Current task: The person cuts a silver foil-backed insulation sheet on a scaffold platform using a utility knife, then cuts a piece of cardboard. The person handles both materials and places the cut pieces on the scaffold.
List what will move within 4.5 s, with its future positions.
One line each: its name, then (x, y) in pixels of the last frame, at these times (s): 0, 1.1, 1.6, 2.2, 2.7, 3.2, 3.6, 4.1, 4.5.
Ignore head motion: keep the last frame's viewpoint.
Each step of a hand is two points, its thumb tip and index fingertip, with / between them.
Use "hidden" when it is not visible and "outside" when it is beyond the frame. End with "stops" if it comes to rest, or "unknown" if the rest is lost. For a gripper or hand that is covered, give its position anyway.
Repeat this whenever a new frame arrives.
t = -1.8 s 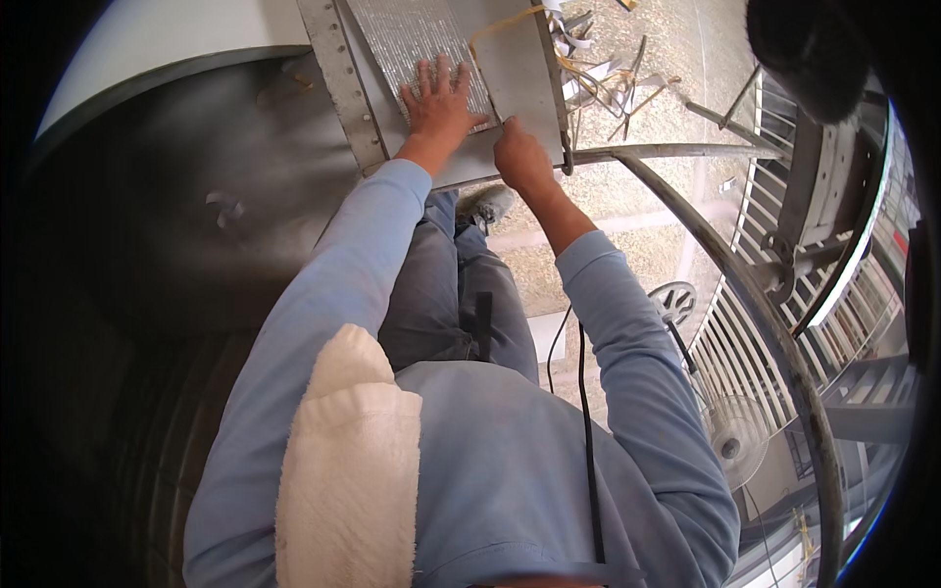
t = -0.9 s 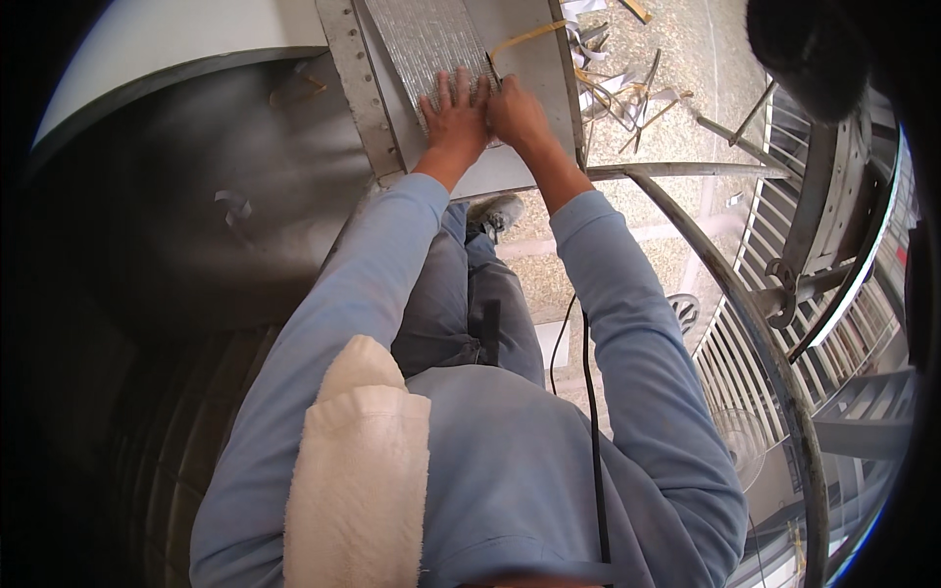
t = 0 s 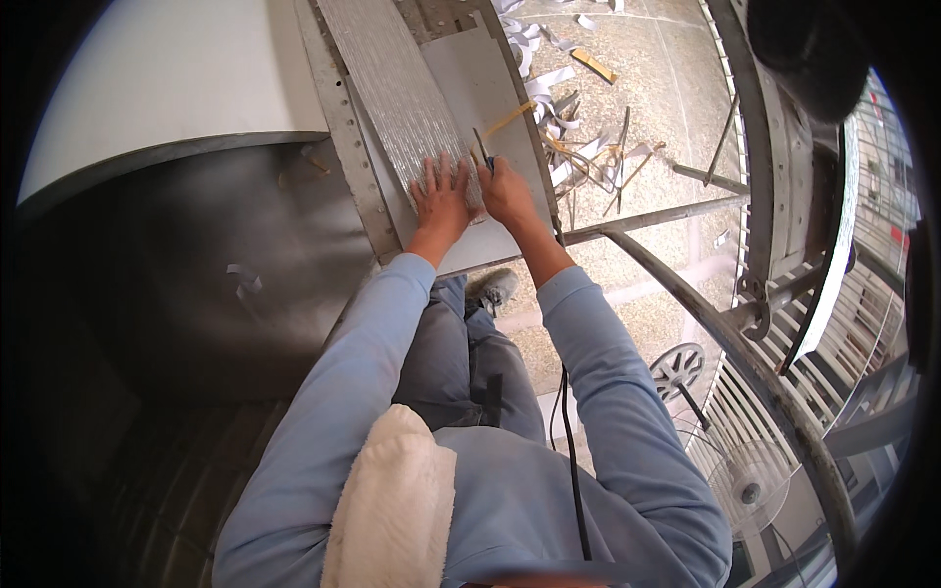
blue-handled utility knife: (487, 157) (486, 167) (492, 177) (561, 181) (599, 193) (589, 249) (590, 296) (569, 306) (542, 306)
thin yellow insulation trimming: (509, 119) (509, 119) (510, 137) (527, 154) (569, 177) (578, 210) (612, 147) (595, 150) hidden
left hand: (482, 211)/(462, 161) (470, 250)/(448, 190) (470, 248)/(445, 192) (462, 249)/(444, 199) (543, 192)/(546, 203) (573, 192)/(568, 197) (594, 134)/(591, 132) (566, 168)/(555, 130) (462, 155)/(386, 143)
right hand: (483, 172)/(495, 174) (485, 185)/(481, 172) (479, 189)/(482, 188) (544, 155)/(546, 156) (585, 172)/(588, 177) (581, 222)/(587, 216) (577, 283)/(580, 273) (552, 293)/(551, 290) (524, 301)/(523, 294)

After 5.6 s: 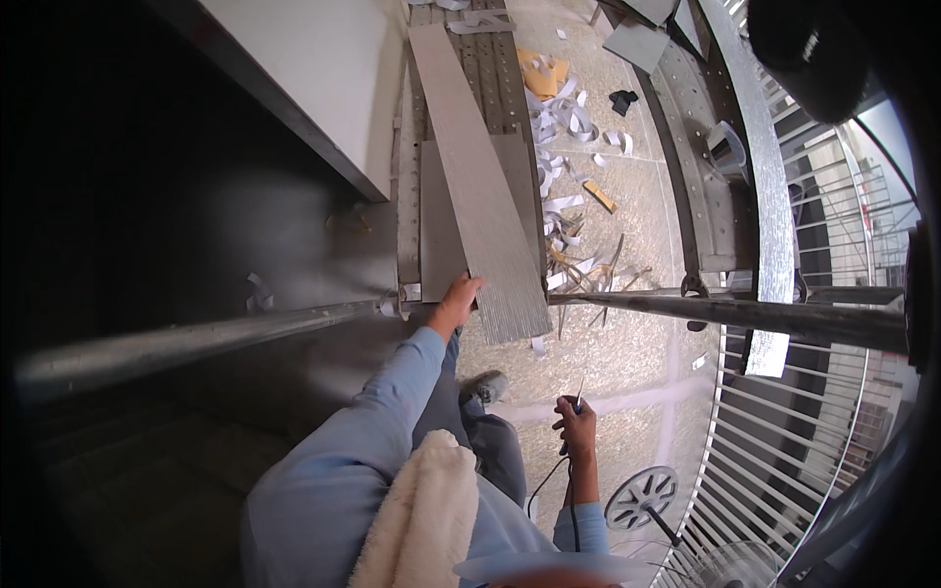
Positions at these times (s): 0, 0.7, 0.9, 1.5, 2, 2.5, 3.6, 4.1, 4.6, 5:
blue-handled utility knife: (575, 409) (583, 377) (600, 408) (593, 394) (595, 364) (616, 240) hidden (639, 47) (546, 174) (564, 207)
long silver foil insulation strip: (476, 184) (504, 266) (511, 267) (344, 129) (252, 107) (423, 228) (448, 254) (452, 251) (423, 233) (423, 233)
silver foil insulation strip with yellow edge: (654, 12) (654, 12) (654, 12) (654, 12) (654, 12) (654, 12) outside outside (427, 78) (415, 113)
left hand: (485, 281)/(487, 273) (466, 269)/(487, 273) (444, 179)/(460, 178) (254, 78)/(274, 70) (223, 135)/(234, 123) (336, 245)/(340, 242) (403, 265)/(407, 283) (382, 273)/(389, 281) (352, 60)/(349, 65) (325, 144)/(324, 147)
right hand: (561, 400)/(561, 401) (560, 392)/(569, 378) (580, 423)/(592, 399) (578, 403)/(584, 403) (582, 367)/(582, 363) (591, 224)/(588, 221) (648, 35)/(666, 57) (641, 7)/(641, 14) (529, 184)/(529, 174) (554, 219)/(551, 211)

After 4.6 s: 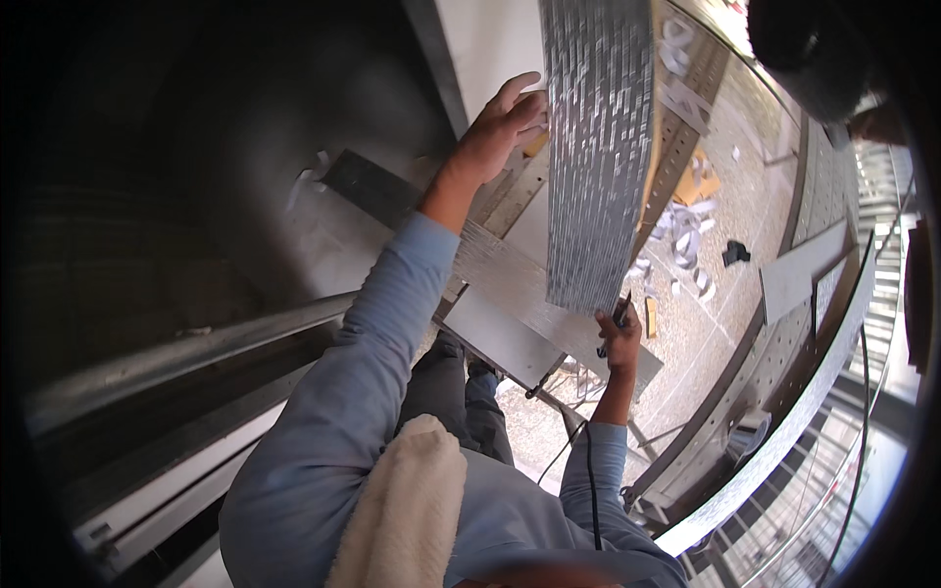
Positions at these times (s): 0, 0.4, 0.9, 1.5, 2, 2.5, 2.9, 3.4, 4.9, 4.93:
blue-handled utility knife: (617, 318) (610, 338) (580, 327) (569, 296) (494, 215) (486, 224) (473, 217) (474, 214) (599, 383) (598, 384)
long silver foil insulation strip: (493, 265) (493, 265) (493, 265) (493, 265) (537, 303) (571, 328) (576, 312) (563, 307) (608, 318) (609, 319)
silver foil insulation strip with yellow edge: (595, 147) (556, 152) (443, 229) (419, 225) (414, 198) (446, 231) (440, 228) (432, 222) (482, 252) (483, 253)
left hand: (538, 104)/(532, 85) (450, 160)/(450, 142) (382, 196)/(392, 202) (369, 211)/(374, 224) (394, 203)/(395, 207) (446, 251)/(437, 252) (436, 248)/(433, 254) (432, 243)/(429, 247) (401, 235)/(404, 244) (399, 235)/(403, 243)
right hand: (598, 314)/(606, 304) (595, 341)/(599, 331) (577, 338)/(578, 330) (560, 297)/(563, 291) (472, 239)/(491, 203) (474, 241)/(486, 217) (465, 224)/(466, 210) (466, 221)/(469, 208) (616, 354)/(636, 368) (614, 353)/(632, 367)

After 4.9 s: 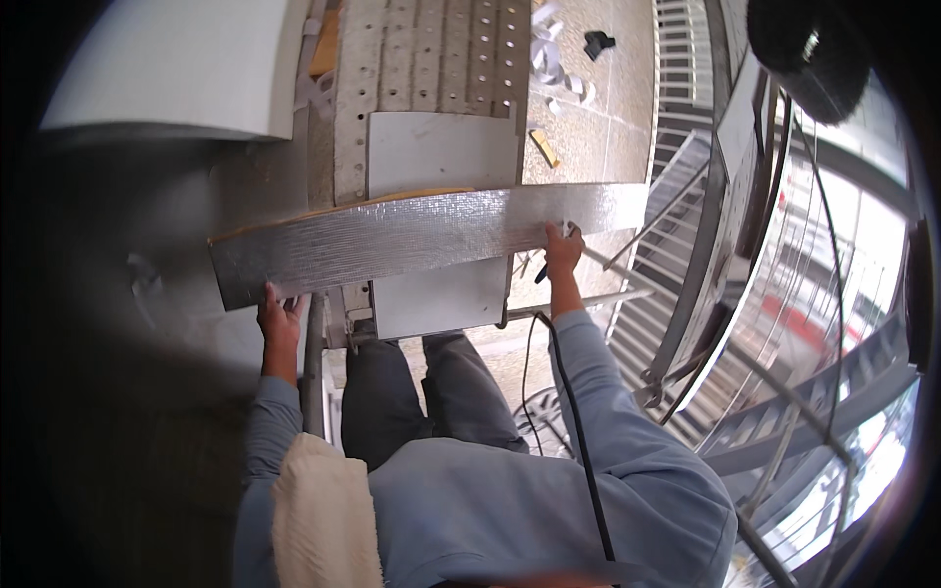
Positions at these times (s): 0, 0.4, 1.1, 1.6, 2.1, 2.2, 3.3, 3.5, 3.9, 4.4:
blue-handled utility knife: (551, 262) (516, 258) (472, 267) (489, 291) (490, 237) (483, 225) (471, 252) (473, 261) (487, 296) (473, 226)
long silver foil insulation strip: (537, 213) (517, 220) (531, 232) (549, 249) stops
silver foil insulation strip with yellow edge: (360, 240) (344, 259) (344, 289) (367, 290) stops
left hand: (265, 283)/(273, 280) (222, 312)/(234, 309) (366, 278)/(357, 248) (444, 271)/(452, 223) (444, 268)/(454, 221) stops
right hand: (549, 224)/(573, 225) (503, 232)/(519, 231) (456, 249)/(474, 247) (478, 258)/(484, 252) (485, 239)/(486, 226) (481, 235)/(483, 222) (469, 259)/(469, 251) (473, 274)/(473, 266) (482, 304)/(487, 298) (464, 219)/(468, 212)

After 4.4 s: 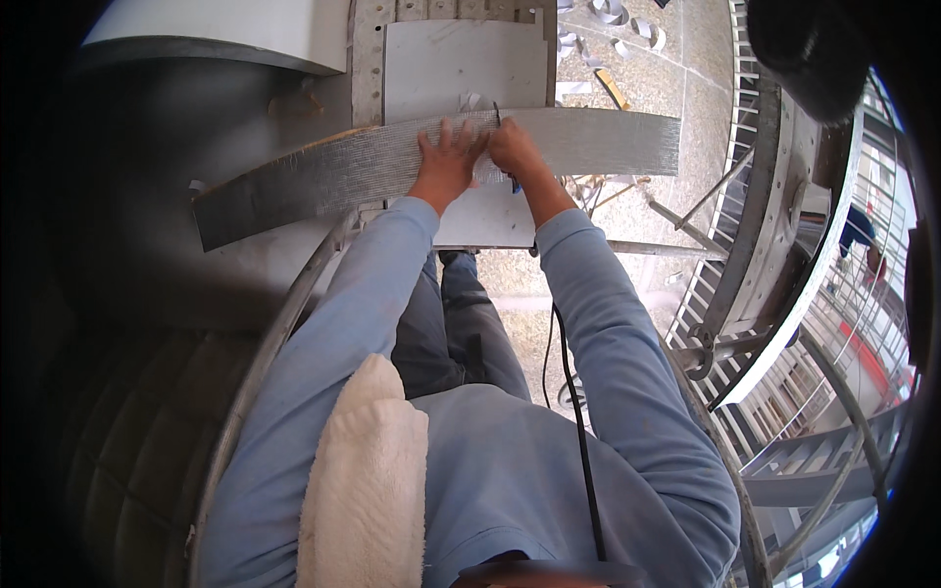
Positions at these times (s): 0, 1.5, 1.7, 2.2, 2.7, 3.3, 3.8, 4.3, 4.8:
blue-handled utility knife: (506, 144) (506, 147) (506, 161) (507, 222) (502, 147) (501, 222) (741, 190) (776, 258) (776, 258)
right hand: (493, 134)/(501, 130) (491, 132)/(499, 128) (493, 144)/(499, 140) (505, 230)/(509, 225) (491, 133)/(496, 130) (501, 227)/(504, 223) (721, 201)/(735, 171) (629, 174)/(632, 183) (511, 131)/(520, 109)

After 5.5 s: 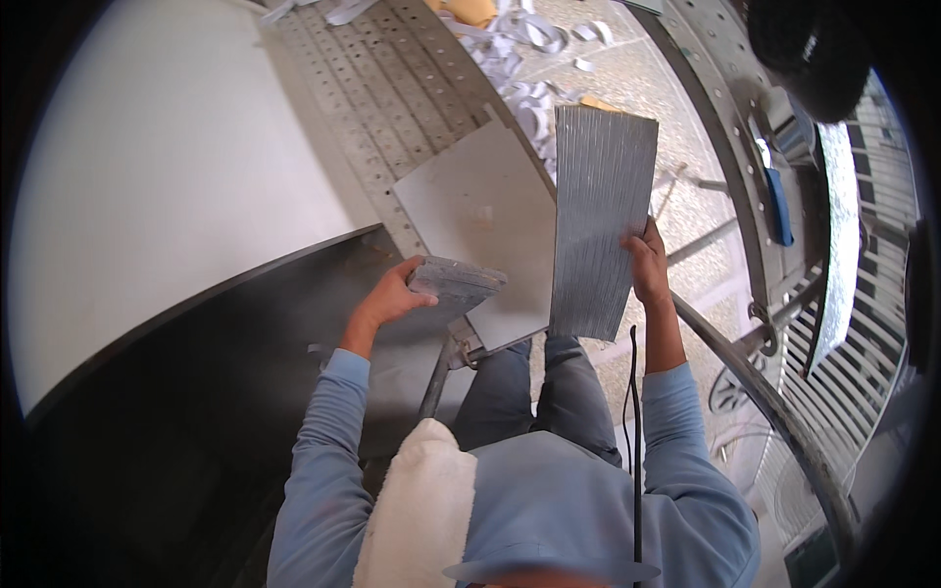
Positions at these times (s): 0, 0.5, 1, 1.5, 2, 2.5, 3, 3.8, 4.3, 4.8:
long silver foil insulation strip: hidden hidden hidden hidden hidden (363, 124) (352, 97) stops
silver foil insulation strip with yellow edge: (441, 294) (323, 278) (387, 204) (429, 152) (476, 7) (408, 97) (367, 38) stops
short silver foil insulation piece: (600, 220) (540, 264) (540, 264) (540, 264) (540, 264) (540, 264) (540, 264) (543, 267) (471, 270) (439, 226)
left hand: (437, 300)/(429, 268) (310, 207)/(295, 180) (286, 131)/(298, 138) (461, 312)/(455, 298) (470, 140)/(465, 129) (423, 169)/(409, 176) (377, 156)/(362, 173) (527, 293)/(518, 285) (482, 280)/(475, 282) (471, 280)/(462, 281)
right hand: (624, 239)/(623, 216) (489, 335)/(498, 256) (484, 341)/(493, 295) (481, 270)/(500, 212) (585, 296)/(588, 270) (596, 332)/(598, 316) (583, 323)/(583, 316) (560, 275)/(555, 281) (543, 302)/(549, 288) outside

